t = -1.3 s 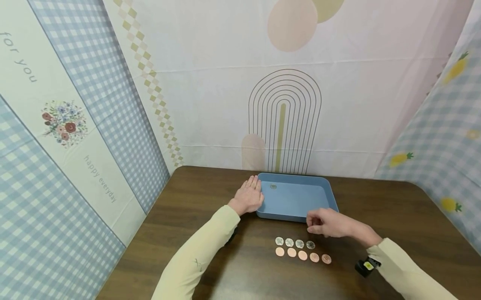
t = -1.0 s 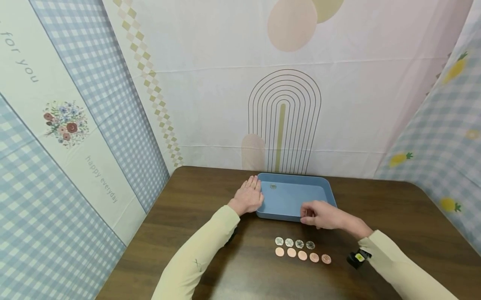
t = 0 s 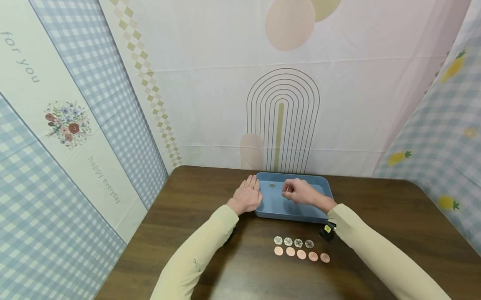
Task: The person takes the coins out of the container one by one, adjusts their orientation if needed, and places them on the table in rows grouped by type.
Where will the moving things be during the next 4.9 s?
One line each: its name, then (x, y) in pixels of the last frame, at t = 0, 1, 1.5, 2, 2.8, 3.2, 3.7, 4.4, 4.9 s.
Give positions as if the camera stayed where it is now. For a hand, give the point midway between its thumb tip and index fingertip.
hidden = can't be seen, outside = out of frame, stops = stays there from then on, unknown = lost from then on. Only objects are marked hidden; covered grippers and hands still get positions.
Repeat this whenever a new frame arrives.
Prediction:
silver coin: (272, 186) (272, 186) (274, 184) (275, 186) (275, 187) (276, 188) (279, 187) (285, 191) (291, 194)
right hand: (284, 194) (278, 180) (274, 185) (274, 189) (276, 185) (276, 186) (280, 186) (288, 189) (295, 193)

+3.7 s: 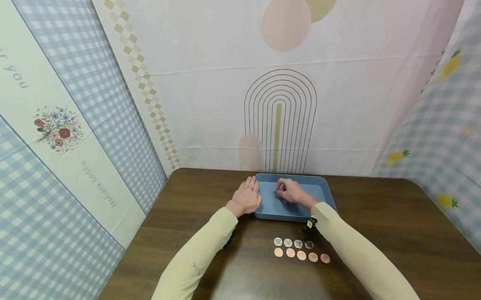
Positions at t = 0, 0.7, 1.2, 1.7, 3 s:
silver coin: (277, 193) (283, 198) (288, 201) (297, 209) hidden
right hand: (278, 192) (286, 195) (292, 200) (301, 208) unknown

